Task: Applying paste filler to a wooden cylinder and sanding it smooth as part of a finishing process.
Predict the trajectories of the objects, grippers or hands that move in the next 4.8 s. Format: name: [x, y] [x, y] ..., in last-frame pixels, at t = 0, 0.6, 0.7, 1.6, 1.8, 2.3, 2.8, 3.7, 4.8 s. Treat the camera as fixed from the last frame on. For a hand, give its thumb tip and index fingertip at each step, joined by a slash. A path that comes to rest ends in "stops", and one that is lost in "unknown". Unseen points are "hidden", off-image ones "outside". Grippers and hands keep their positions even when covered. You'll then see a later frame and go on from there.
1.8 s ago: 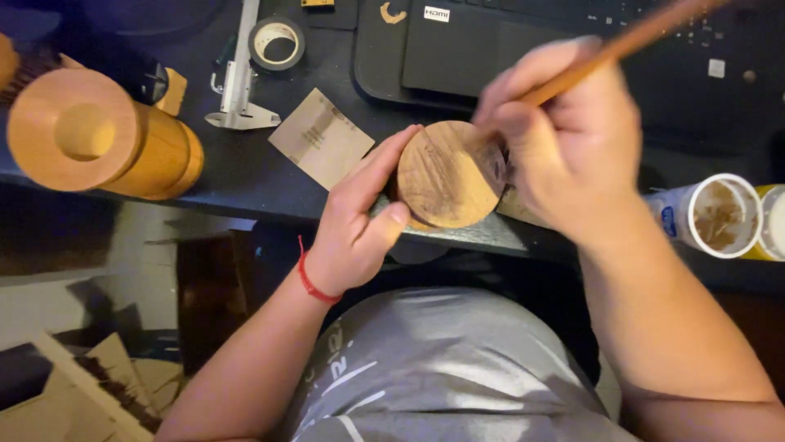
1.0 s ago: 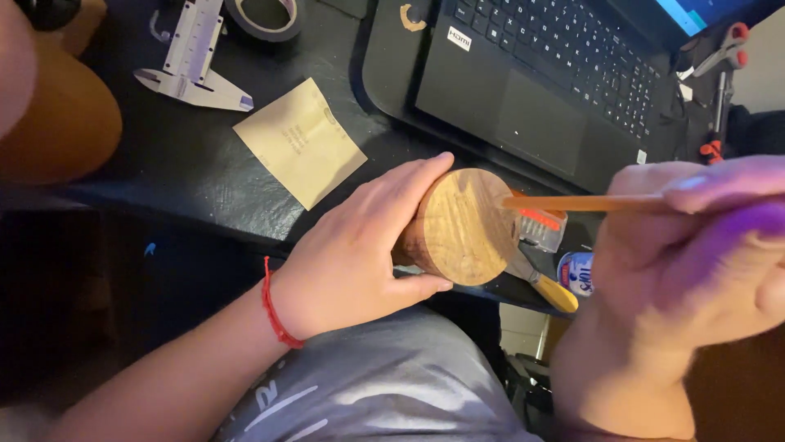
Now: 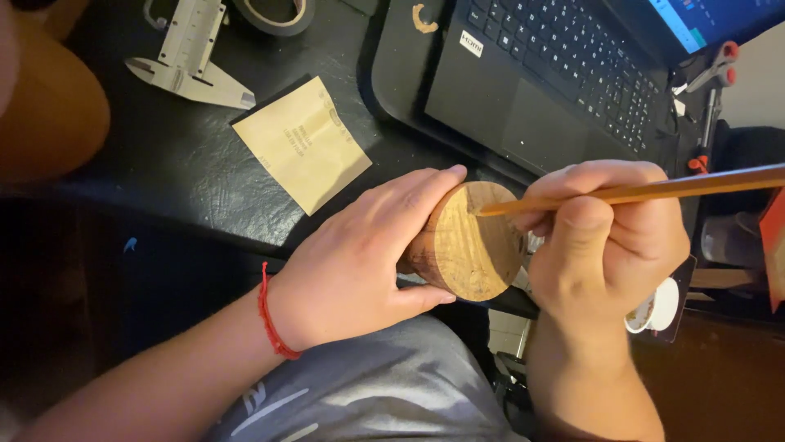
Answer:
thin orange stick: [638, 193] [637, 207] [642, 210] [637, 205] [636, 206] [650, 286] [506, 333] [498, 337] [534, 309]
left hand: [450, 304]/[459, 173] [450, 303]/[459, 172] [452, 304]/[460, 173] [450, 303]/[460, 174] [452, 304]/[460, 174] [455, 301]/[463, 175] [465, 295]/[472, 180] [468, 290]/[475, 181] [463, 296]/[475, 183]
right hand: [592, 199]/[553, 189] [587, 211]/[565, 190] [606, 216]/[577, 189] [604, 213]/[579, 190] [597, 217]/[577, 193] [627, 305]/[622, 286] [480, 347]/[495, 329] [466, 349]/[485, 335] [500, 313]/[522, 306]

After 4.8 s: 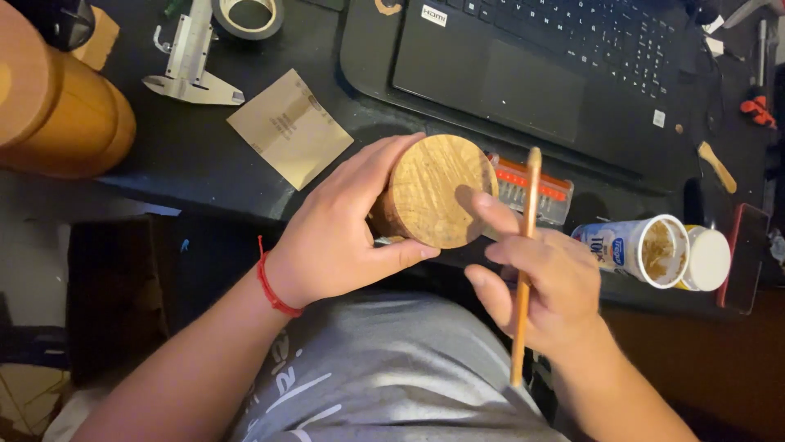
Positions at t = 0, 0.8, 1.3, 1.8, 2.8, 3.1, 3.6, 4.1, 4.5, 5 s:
wooden cylinder cup with dark lettering: [439, 193] [360, 217] [110, 357] outside outside outside outside outside outside outside
thin orange stick: [525, 266] [511, 205] [440, 200] [419, 219] [370, 261] stops
small piece of sandpaper: [290, 128] [290, 128] [290, 128] [272, 110] outside outside outside outside outside outside
left hand: [434, 251]/[424, 139] [396, 280]/[336, 163] [151, 408]/[91, 319] outside/[3, 398] outside outside outside outside outside outside
right hand: [475, 266]/[496, 257] [487, 222]/[527, 239] [439, 212]/[448, 171] [319, 149]/[287, 124] outside outside outside outside outside outside

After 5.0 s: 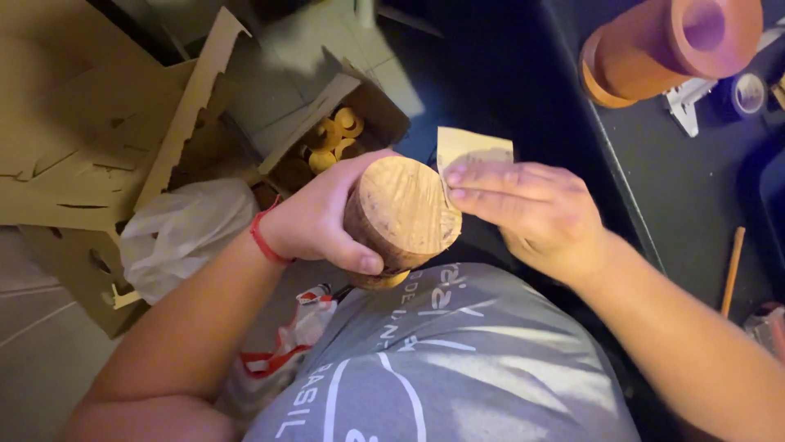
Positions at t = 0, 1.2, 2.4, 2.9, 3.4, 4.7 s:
wooden cylinder cup with dark lettering: [400, 219] [408, 217] [391, 242] [410, 223] [417, 223] [404, 227]
small piece of sandpaper: [472, 157] [459, 164] hidden hidden [465, 176] [469, 197]
left hand: [381, 266]/[418, 186] [390, 239]/[449, 156] [369, 284]/[424, 202] [407, 267]/[421, 188] [409, 270]/[422, 198] [396, 273]/[415, 202]
right hand: [478, 201]/[451, 197] [470, 218]/[465, 210] [449, 226]/[406, 216] [445, 202]/[424, 171] [483, 151]/[491, 131] [487, 220]/[461, 200]

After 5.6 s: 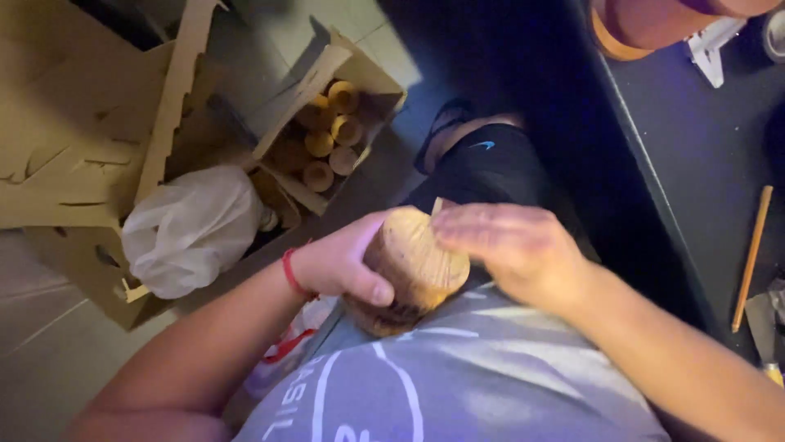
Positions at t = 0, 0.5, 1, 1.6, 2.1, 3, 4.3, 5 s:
wooden cylinder cup with dark lettering: [408, 268] [403, 272] [429, 267] [411, 255] [413, 259] hidden outside outside
small piece of sandpaper: [444, 214] [420, 276] [419, 213] [444, 216] [466, 219] [379, 253] [761, 161] [761, 161]
left hand: [394, 308]/[444, 236] [399, 318]/[453, 259] [410, 310]/[444, 229] [412, 316]/[464, 270] [397, 294]/[432, 231] [402, 325]/[416, 288] outside outside
right hand: [477, 244]/[435, 241] [442, 320]/[420, 300] [453, 262]/[434, 262] [469, 320]/[430, 302] [476, 269]/[468, 250] [423, 316]/[388, 311] outside outside

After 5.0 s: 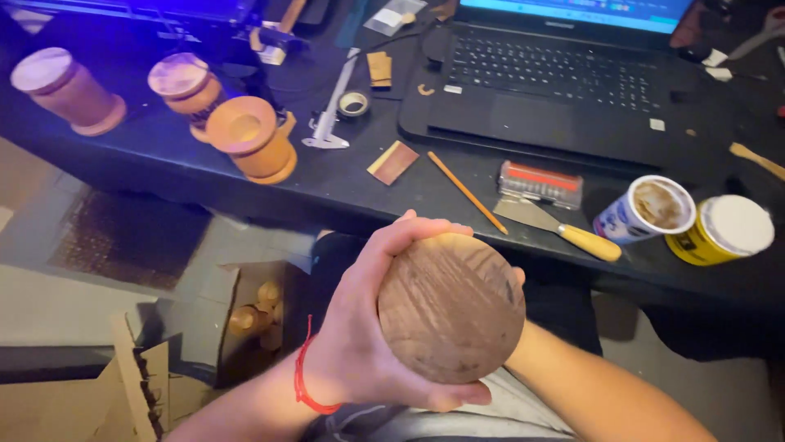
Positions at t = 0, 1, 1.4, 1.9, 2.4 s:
wooden cylinder cup with dark lettering: [450, 307] [628, 259] [661, 263] [593, 259] [527, 243]
left hand: [477, 396]/[445, 233] [705, 381]/[760, 164] [693, 369]/[765, 174] [649, 317]/[664, 173] [463, 296]/[498, 281]
right hand: [478, 338]/[529, 244] [656, 187]/[618, 121] [765, 252]/[674, 180] [647, 244]/[566, 196] [583, 226]/[519, 213]

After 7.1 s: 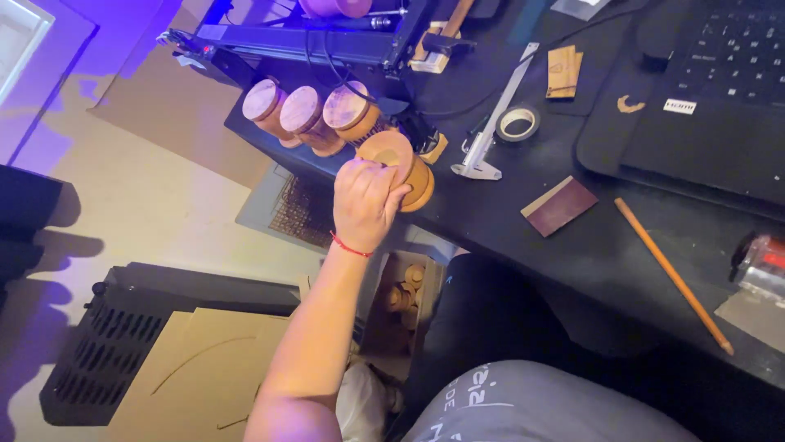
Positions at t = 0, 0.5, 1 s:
left hand: [410, 188]/[395, 167] [351, 225]/[359, 204] [435, 352]/[435, 342]

